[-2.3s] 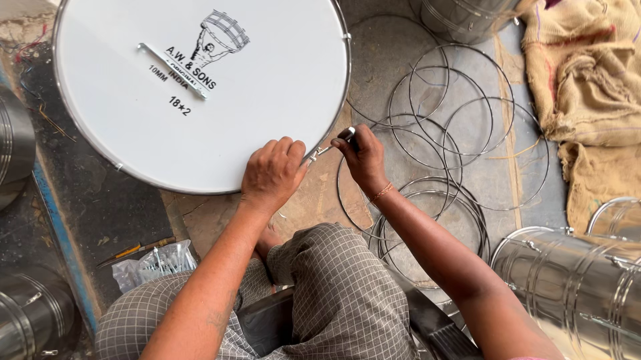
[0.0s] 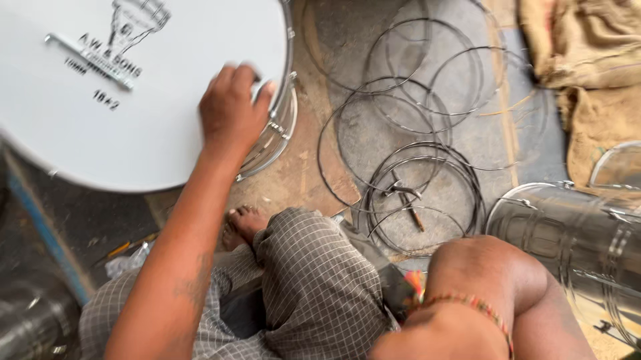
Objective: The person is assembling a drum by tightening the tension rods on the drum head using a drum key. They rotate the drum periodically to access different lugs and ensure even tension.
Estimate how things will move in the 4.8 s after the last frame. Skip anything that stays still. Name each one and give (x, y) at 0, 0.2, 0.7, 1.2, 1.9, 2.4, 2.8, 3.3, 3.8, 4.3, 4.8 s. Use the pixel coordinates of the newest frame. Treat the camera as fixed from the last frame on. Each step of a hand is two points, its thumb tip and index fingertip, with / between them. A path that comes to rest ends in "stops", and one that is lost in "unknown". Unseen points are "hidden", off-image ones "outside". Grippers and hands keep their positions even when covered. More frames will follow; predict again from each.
steel drum with white printed head: (140, 60) (147, 63) (155, 61) (167, 61) (173, 61) (172, 61) (170, 59) (172, 64) (167, 60) stops
metal drum key with black grip: hidden (373, 152) (312, 148) (307, 146) (305, 143) (305, 145) (331, 130) (305, 145) hidden hidden hidden
left hand: (277, 86)/(258, 81) (330, 88)/(299, 41) (327, 107)/(313, 50) (328, 109)/(315, 59) (327, 106)/(314, 60) (325, 105)/(313, 59) (325, 105)/(312, 59) (324, 107)/(312, 61) stops
right hand: (334, 348)/(318, 343) (360, 155)/(364, 140) (301, 154)/(304, 152) (291, 148)/(300, 132) (290, 143)/(300, 127) (293, 145)/(301, 128) (314, 136)/(319, 121) (294, 148)/(303, 131) (290, 147)/(293, 134) stops

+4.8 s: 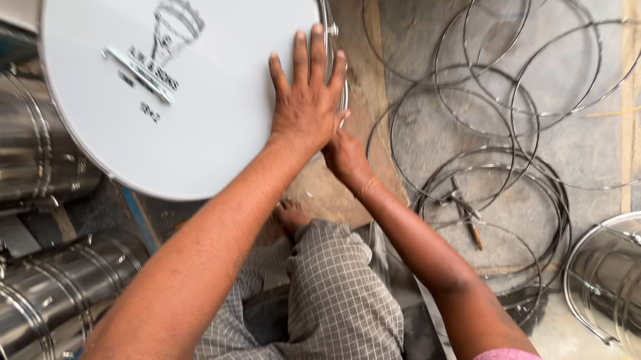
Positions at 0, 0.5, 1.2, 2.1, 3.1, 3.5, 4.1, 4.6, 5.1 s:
steel drum with white printed head: (185, 65) (185, 69) (178, 80) (171, 36) stops
silver hooked tension rod: (139, 74) (139, 74) (139, 74) (148, 103) (156, 100) (153, 97) (139, 99) (124, 105) (143, 109)
left hand: (349, 110)/(341, 50) (351, 116)/(341, 57) (279, 125)/(249, 94) (169, 98)/(170, 98) (164, 97)/(167, 102) (165, 96)/(167, 102) (154, 102)/(156, 108) (145, 102)/(145, 112) (161, 104)/(162, 108)
right hand: (321, 142)/(322, 131) (323, 145)/(327, 129) (328, 170)/(334, 154) (192, 129)/(192, 111) (200, 127)/(201, 106) (193, 127)/(194, 109) (185, 129)/(186, 109) (173, 135)/(176, 117) (196, 143)/(199, 124)

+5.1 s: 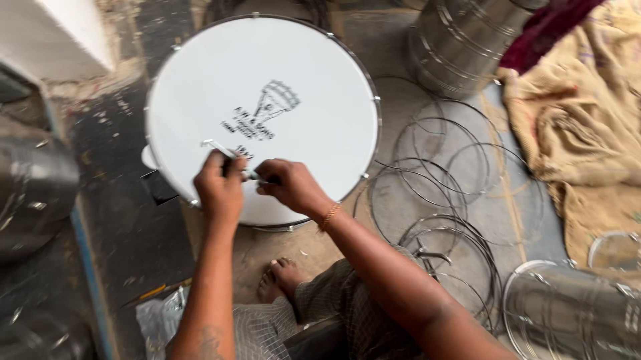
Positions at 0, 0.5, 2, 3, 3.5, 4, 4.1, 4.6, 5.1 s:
steel drum with white printed head: (262, 120) (262, 120) (237, 132) (239, 123) (236, 150) (218, 142) (219, 132) (232, 118) (269, 121)
metal drum key with black grip: hidden hidden (372, 152) (342, 181) (339, 178) (330, 179) (334, 179) (350, 195) (342, 194)
silver hooked tension rod: (230, 157) (254, 167) (334, 207) (345, 185) hidden hidden hidden hidden hidden
left hand: (241, 156)/(238, 159) (256, 156)/(248, 161) (327, 205)/(311, 199) (336, 199)/(321, 184) (427, 275)/(425, 274) (376, 219)/(375, 211) (355, 180)/(354, 172) (370, 168)/(361, 131) (369, 172)/(357, 142)
right hand: (257, 191)/(262, 176) (259, 184)/(258, 171) (366, 171)/(368, 168) (338, 189)/(343, 181) (335, 187)/(341, 183) (335, 183)/(337, 178) (338, 184)/(340, 178) (340, 204)/(342, 200) (332, 195)/(338, 186)

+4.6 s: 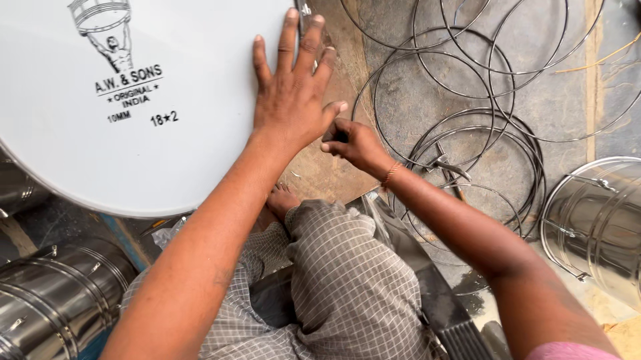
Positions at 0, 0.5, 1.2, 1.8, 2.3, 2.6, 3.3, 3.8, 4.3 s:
steel drum with white printed head: (130, 72) (165, 73) (163, 69) (161, 57) (158, 58) (159, 57) (159, 57) (161, 58) (158, 54)
left hand: (346, 107)/(329, 51) (349, 112)/(328, 67) (350, 108)/(325, 70) (348, 108)/(323, 71) (346, 110)/(322, 76) (347, 107)/(323, 75) (345, 103)/(322, 73) (343, 138)/(323, 120) (367, 128)/(337, 116)
right hand: (325, 148)/(330, 142) (313, 138)/(321, 126) (314, 134)/(320, 124) (314, 139)/(320, 126) (311, 136)/(314, 119) (310, 139)/(311, 123) (323, 128)/(333, 108) (310, 144)/(314, 134) (314, 147)/(309, 138)

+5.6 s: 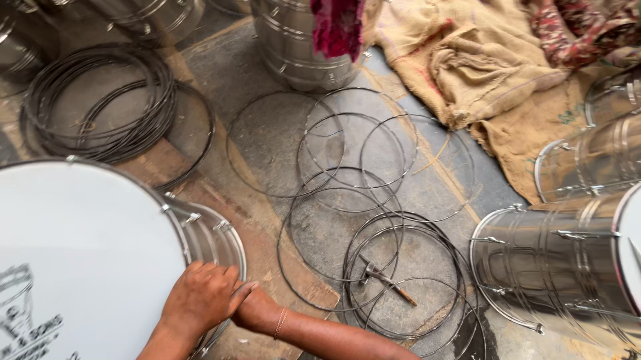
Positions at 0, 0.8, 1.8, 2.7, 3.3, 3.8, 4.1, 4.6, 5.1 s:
steel drum with white printed head: (60, 285) (3, 349) outside stops
metal drum key with black grip: hidden hidden (260, 295) (271, 262) (264, 331) (247, 348) hidden hidden hidden
left hand: (253, 288)/(229, 285) (258, 295)/(229, 293) (43, 347)/outside outside outside outside outside outside outside
right hand: (229, 305)/(226, 298) (236, 291)/(223, 275) (261, 309)/(257, 293) (258, 269)/(266, 261) (257, 337)/(256, 325) (239, 356)/(240, 343) outside outside outside/(99, 355)

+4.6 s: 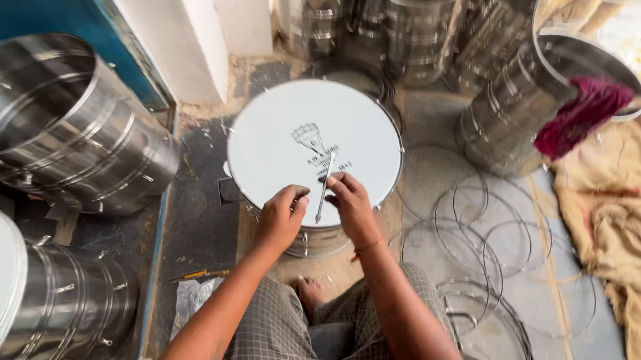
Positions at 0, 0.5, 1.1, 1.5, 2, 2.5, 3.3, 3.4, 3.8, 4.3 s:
steel drum with white printed head: (316, 155) (316, 155) (316, 155) (316, 155) (316, 155) (316, 155) (316, 155) (316, 155) (293, 134) (288, 132)
silver hooked tension rod: (325, 187) (282, 159) (285, 150) (298, 154) (297, 156) (292, 154) (282, 153) (302, 165) hidden hidden
left hand: (308, 202)/(307, 194) (305, 164)/(298, 165) (305, 155)/(299, 158) (314, 165)/(307, 167) (314, 169)/(305, 168) (310, 167)/(302, 168) (299, 163)/(290, 166) (313, 172)/(301, 171) (234, 136)/(213, 133) (197, 155)/(193, 163)
right hand: (328, 178)/(323, 179) (321, 179)/(315, 161) (326, 180)/(314, 162) (311, 183)/(314, 174) (301, 192)/(316, 183) (297, 188)/(310, 183) (305, 178)/(309, 175) (314, 167)/(314, 164) (377, 172)/(382, 178) (377, 158)/(386, 161)

